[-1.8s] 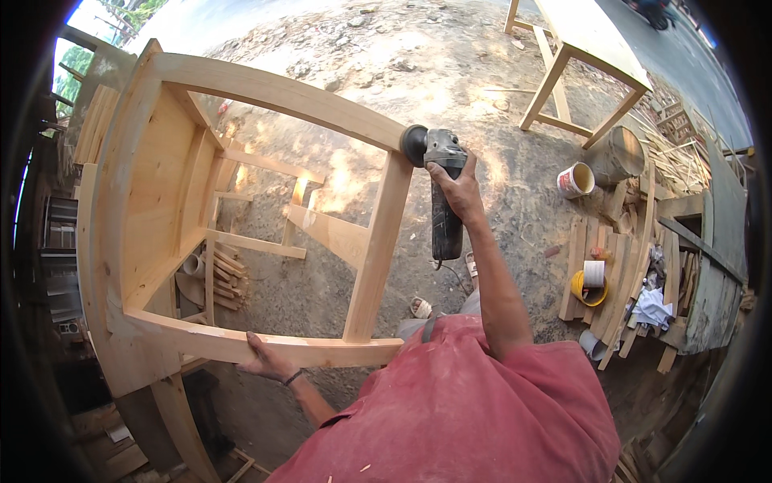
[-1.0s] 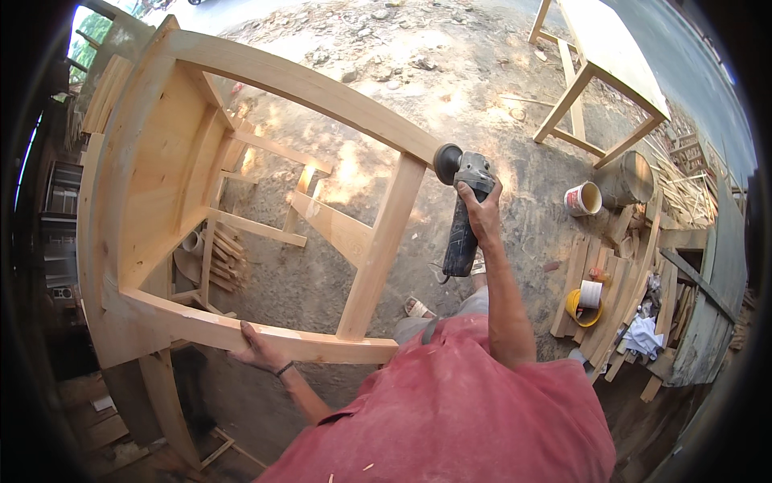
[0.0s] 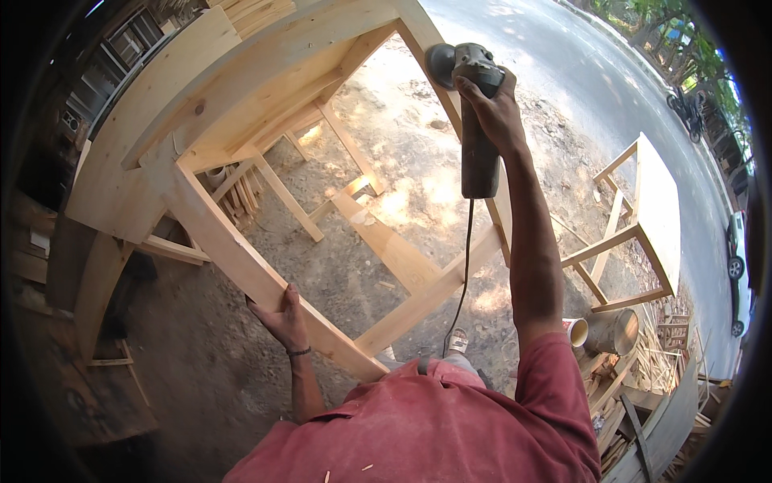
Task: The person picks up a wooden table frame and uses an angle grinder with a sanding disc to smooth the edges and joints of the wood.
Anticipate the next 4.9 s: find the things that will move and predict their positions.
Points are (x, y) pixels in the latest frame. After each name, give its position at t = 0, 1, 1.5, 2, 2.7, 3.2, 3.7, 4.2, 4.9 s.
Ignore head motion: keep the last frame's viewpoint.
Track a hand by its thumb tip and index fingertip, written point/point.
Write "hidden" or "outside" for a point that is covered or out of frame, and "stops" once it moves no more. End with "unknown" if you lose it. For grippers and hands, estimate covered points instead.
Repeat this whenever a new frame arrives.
black and grey angle grinder: (478, 111) (517, 249) (520, 280) (524, 293) (508, 241) (486, 116) (463, 55) (452, 40) (386, 50)
left hand: (289, 285)/(252, 284) (285, 284)/(251, 281) (277, 284)/(247, 281) (276, 283)/(245, 283) (284, 284)/(250, 285) (297, 288)/(255, 286) (288, 289)/(250, 294) (285, 285)/(234, 293) (212, 207)/(168, 222)
right hand: (461, 83)/(498, 72) (518, 230)/(540, 226) (523, 265)/(541, 263) (532, 278)/(545, 277) (511, 223)/(536, 217) (470, 86)/(501, 78) (440, 33)/(470, 16) (435, 31)/(455, 5) (372, 65)/(388, 14)

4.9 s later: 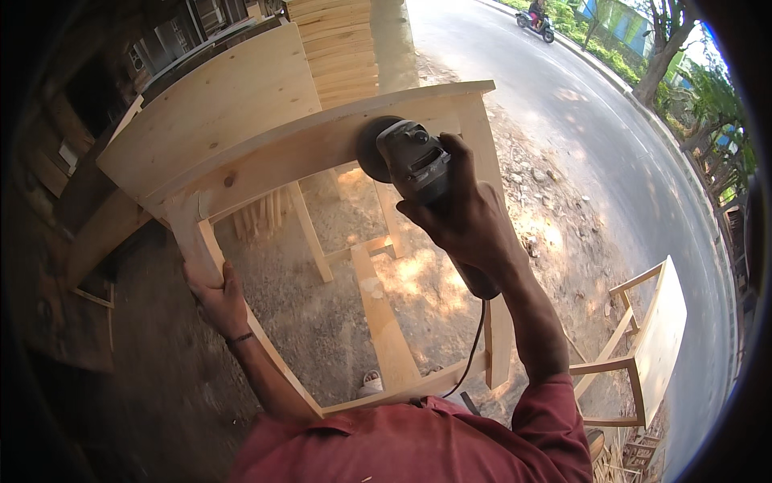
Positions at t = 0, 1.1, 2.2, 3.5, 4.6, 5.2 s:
black and grey angle grinder: (432, 187) (519, 165) (494, 175) (496, 171) (377, 193) (496, 166)
right hand: (412, 202)/(448, 140) (504, 159)/(533, 121) (474, 177)/(509, 131) (476, 166)/(512, 125) (357, 202)/(389, 141) (478, 154)/(511, 122)

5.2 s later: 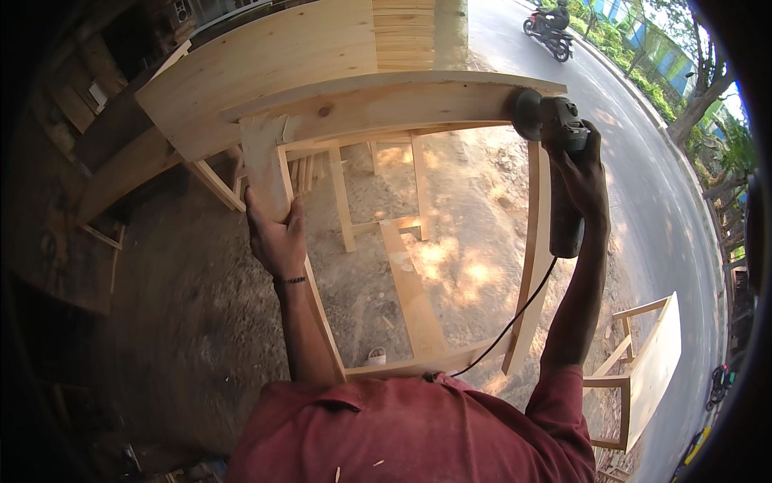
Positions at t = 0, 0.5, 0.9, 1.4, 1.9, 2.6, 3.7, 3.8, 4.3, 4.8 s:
black and grey angle grinder: (562, 157) (495, 162) (405, 156) (390, 149) (443, 148) (528, 156) (317, 167) (309, 173) (272, 178) (320, 164)
left hand: (295, 201)/(246, 189) (435, 233)/(428, 207) (397, 157)/(423, 159) (379, 141)/(410, 135) (446, 137)/(468, 138) (551, 146)/(537, 146) (310, 154)/(349, 142) (295, 160)/(336, 145) (255, 179)/(295, 150) (313, 155)/(352, 140)
right hand: (551, 143)/(577, 123) (475, 152)/(517, 116) (381, 164)/(427, 111) (375, 158)/(411, 112) (434, 158)/(468, 110) (522, 151)/(552, 123) (312, 184)/(319, 114) (304, 194)/(305, 121) (275, 194)/(271, 144) (322, 184)/(326, 119)

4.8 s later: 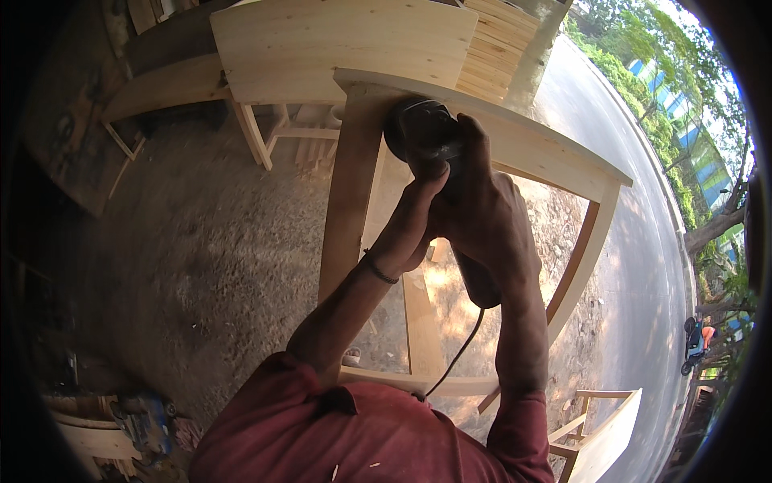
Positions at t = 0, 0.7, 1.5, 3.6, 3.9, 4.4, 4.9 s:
black and grey angle grinder: (444, 171) (510, 200) (354, 149) (479, 185) (419, 165) (348, 162) (347, 257)
left hand: (441, 160)/(462, 158) (524, 192)/(526, 195) (334, 143)/(373, 132) (488, 184)/(503, 190) (423, 158)/(448, 165) (340, 151)/(380, 146) (379, 314)/(394, 296)
right hand: (439, 191)/(466, 133) (506, 210)/(540, 163) (354, 163)/(377, 107) (467, 205)/(506, 154) (409, 188)/(449, 127) (348, 176)/(367, 127) (366, 295)/(364, 230)

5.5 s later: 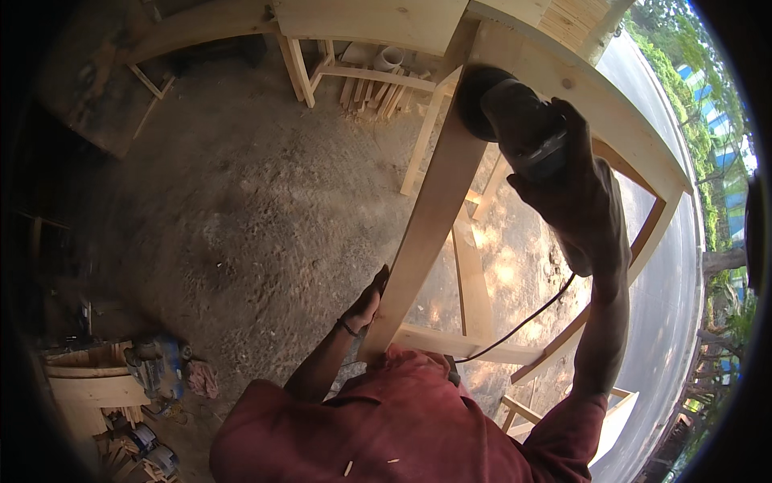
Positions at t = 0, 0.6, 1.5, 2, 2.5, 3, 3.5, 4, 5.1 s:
black and grey angle grinder: (533, 147) (444, 267) (392, 354) (459, 279) (451, 301) (380, 359) (343, 376) (372, 342) (345, 375)
left hand: (379, 268)/(398, 271) (367, 263)/(400, 263) (267, 365)/(270, 369) (277, 350)/(278, 349) (329, 183)/(326, 156) (473, 169)/(497, 153) (468, 166)/(487, 163) (475, 168)/(494, 166) (472, 160)/(492, 155)
right hand: (522, 174)/(552, 105) (445, 291)/(470, 240) (394, 364)/(397, 342) (453, 306)/(484, 259) (426, 312)/(486, 289) (356, 358)/(408, 365) (336, 368)/(367, 387) (363, 331)/(406, 353) (348, 369)/(368, 389)

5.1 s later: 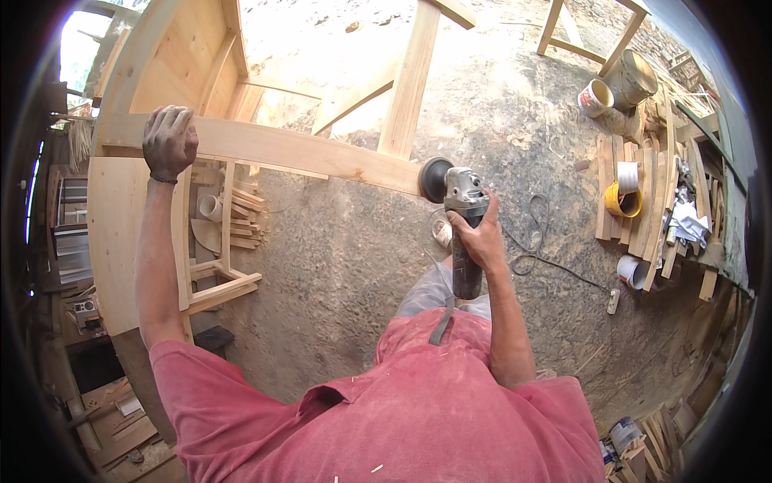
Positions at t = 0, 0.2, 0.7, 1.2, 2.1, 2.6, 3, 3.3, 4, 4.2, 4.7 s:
black and grey angle grinder: (464, 217) (474, 220) (402, 204) (480, 228) (230, 82) (182, 85) (210, 90) (287, 106) (415, 163) (433, 170) (481, 190)
left hand: (190, 125)/(188, 110) (190, 124)/(188, 109) (190, 122)/(188, 108) (192, 122)/(190, 109) (252, 147)/(264, 125) (273, 149)/(288, 130) (268, 153)/(284, 130) (258, 159)/(274, 130) (240, 152)/(274, 115) (242, 153)/(274, 119) (237, 153)/(272, 122)
right hand: (452, 214)/(485, 189) (463, 214)/(494, 195) (381, 212)/(420, 175) (472, 222)/(500, 203) (192, 62)/(213, 55) (141, 80)/(166, 63) (167, 80)/(190, 63) (247, 88)/(264, 69) (396, 147)/(401, 107) (418, 157)/(422, 116) (473, 179)/(475, 144)

